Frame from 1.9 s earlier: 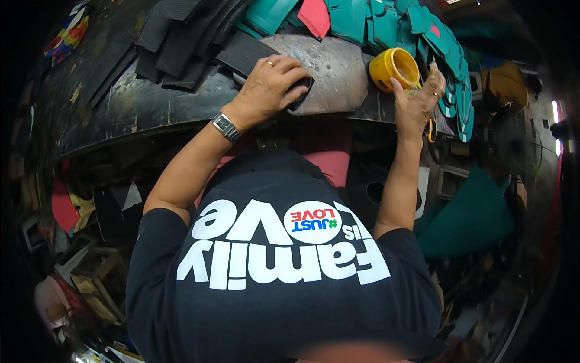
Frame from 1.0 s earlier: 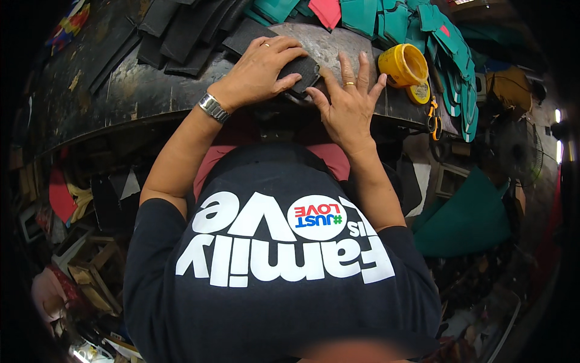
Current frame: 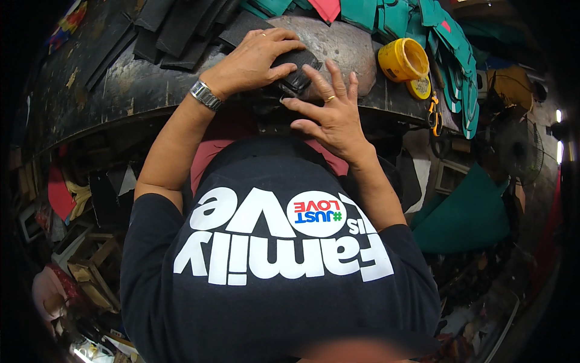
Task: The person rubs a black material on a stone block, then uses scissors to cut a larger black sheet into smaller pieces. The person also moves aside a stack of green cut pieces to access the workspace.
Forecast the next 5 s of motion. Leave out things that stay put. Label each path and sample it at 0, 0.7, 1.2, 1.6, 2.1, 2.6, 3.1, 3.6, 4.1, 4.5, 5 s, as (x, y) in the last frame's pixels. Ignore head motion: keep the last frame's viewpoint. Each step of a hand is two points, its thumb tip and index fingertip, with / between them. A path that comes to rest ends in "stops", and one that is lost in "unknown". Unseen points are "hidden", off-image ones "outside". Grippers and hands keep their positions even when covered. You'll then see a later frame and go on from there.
bundle of black strips: (270, 53) (270, 54) (276, 58) (278, 41) (269, 45) (266, 45) (273, 45) (276, 45) outside outside outside
left hand: (292, 66)/(302, 45) (289, 60)/(300, 39) (289, 60)/(292, 39) (290, 57)/(306, 40) (305, 73)/(307, 49) (303, 72)/(304, 49) (293, 57)/(295, 44) (288, 47)/(287, 34) outside (130, 11)/(120, 7) (98, 34)/(92, 30)
right hand: (291, 127)/(287, 104) (309, 86)/(315, 65) (386, 61)/(405, 58) (411, 58)/(423, 63) (327, 59)/(326, 45) (322, 69)/(319, 52) (328, 76)/(323, 58) (343, 37)/(361, 19) (333, 43)/(359, 22) (338, 46)/(362, 24) (339, 48)/(365, 25)

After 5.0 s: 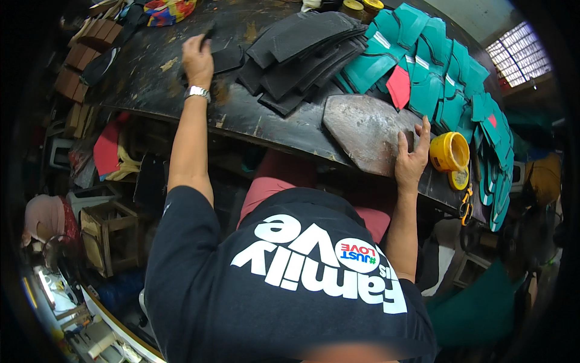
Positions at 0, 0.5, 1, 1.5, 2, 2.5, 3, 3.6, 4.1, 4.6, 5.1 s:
bundle of black strips: (217, 56) (340, 129) (341, 111) (340, 112) (340, 110) (340, 110) (340, 110) (340, 111) (342, 111) (345, 118) (343, 122)
left hand: (207, 39)/(203, 32) (344, 127)/(376, 121) (362, 146)/(376, 127) (372, 135)/(377, 122) (362, 129)/(371, 112) (362, 130)/(369, 115) (362, 129)/(368, 115) (363, 130)/(369, 115) (360, 124)/(366, 113) (357, 115)/(365, 103) (356, 151)/(363, 135)
right hand: (401, 133)/(425, 117) (414, 134)/(434, 118) (434, 155)/(450, 149) (450, 161)/(460, 166) (374, 141)/(380, 125) (373, 142)/(379, 121) (376, 164)/(374, 151) (391, 136)/(382, 118) (380, 170)/(373, 155) (433, 151)/(448, 149) (441, 164)/(448, 174)

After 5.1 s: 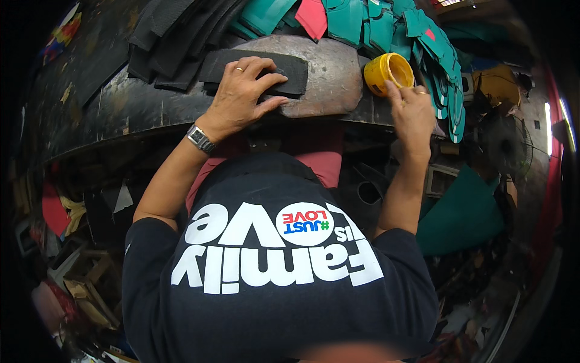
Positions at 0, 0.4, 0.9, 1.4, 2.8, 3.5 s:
left hand: (279, 99)/(281, 79) (281, 91)/(279, 78) (283, 92)/(280, 80) (282, 90)/(280, 78) (281, 87)/(279, 78) (277, 72)/(276, 49)
right hand: (383, 87)/(392, 96) (305, 88)/(306, 68) (303, 94)/(302, 71) (303, 121)/(301, 104) (292, 106)/(297, 79) (291, 82)/(302, 57)

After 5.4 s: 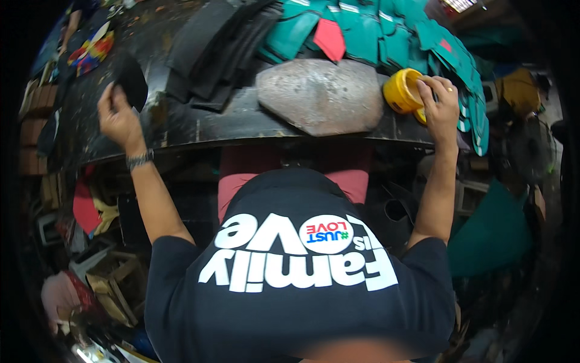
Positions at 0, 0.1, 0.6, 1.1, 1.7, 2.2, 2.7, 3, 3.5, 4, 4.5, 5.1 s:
bundle of black strips: (130, 82) (150, 63) (291, 93) (290, 97) (285, 97) (283, 98) (284, 98) (284, 98) (284, 98) (284, 97) (283, 96) (288, 97)
left hand: (123, 86)/(119, 81) (142, 91)/(139, 80) (323, 130)/(328, 107) (315, 93)/(314, 79) (308, 88)/(308, 74) (306, 88)/(306, 78) (306, 87)/(305, 78) (307, 87)/(305, 77) (306, 88)/(305, 77) (305, 88)/(305, 77) (297, 91)/(300, 69) (303, 119)/(304, 103)
right hand: (407, 89)/(412, 78) (405, 94)/(414, 86) (417, 88)/(427, 90) (358, 117)/(354, 103) (323, 102)/(322, 83) (329, 131)/(327, 116) (340, 109)/(326, 101) (326, 109)/(323, 89) (320, 143)/(326, 120) (312, 104)/(322, 79) (407, 87)/(412, 83) (415, 96)/(427, 97)

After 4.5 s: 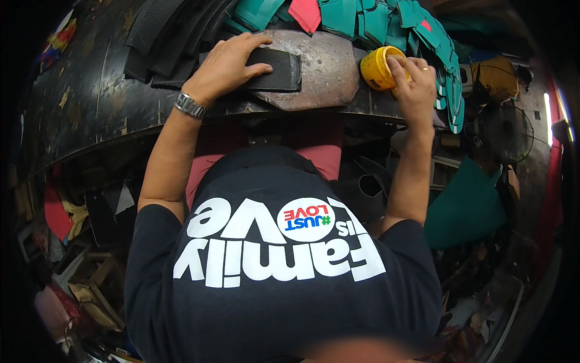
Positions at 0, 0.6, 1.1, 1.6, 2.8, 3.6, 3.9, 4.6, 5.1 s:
bundle of black strips: (251, 70) (257, 70) (257, 71) (257, 71) (257, 72) (257, 72) (258, 71) (254, 79) (165, 5)
left hand: (267, 64)/(271, 40) (273, 93)/(275, 76) (287, 87)/(289, 70) (287, 87)/(288, 71) (288, 85)/(288, 71) (287, 87)/(289, 70) (287, 82)/(288, 67) (270, 70)/(268, 55) (150, 8)/(134, 4)
right hand: (388, 62)/(392, 59) (393, 72)/(406, 73) (315, 76)/(308, 62) (310, 80)/(303, 65) (377, 81)/(385, 82) (303, 102)/(302, 75) (306, 115)/(304, 91) (322, 54)/(335, 32) (321, 55)/(334, 32)

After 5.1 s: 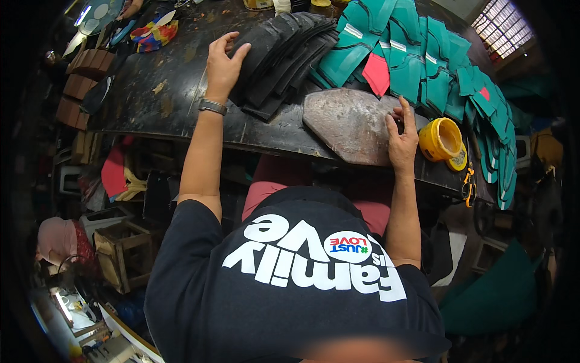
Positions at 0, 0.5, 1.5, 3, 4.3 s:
bundle of black strips: (263, 45) (255, 59) stops
left hand: (250, 43)/(237, 34) (302, 90)/(260, 44) (336, 146)/(337, 107) (333, 151)/(336, 109) (331, 153)/(332, 107)
right hand: (386, 118)/(399, 97) (379, 118)/(406, 96) (362, 124)/(378, 95) (385, 162)/(415, 129) (443, 156)/(463, 131)

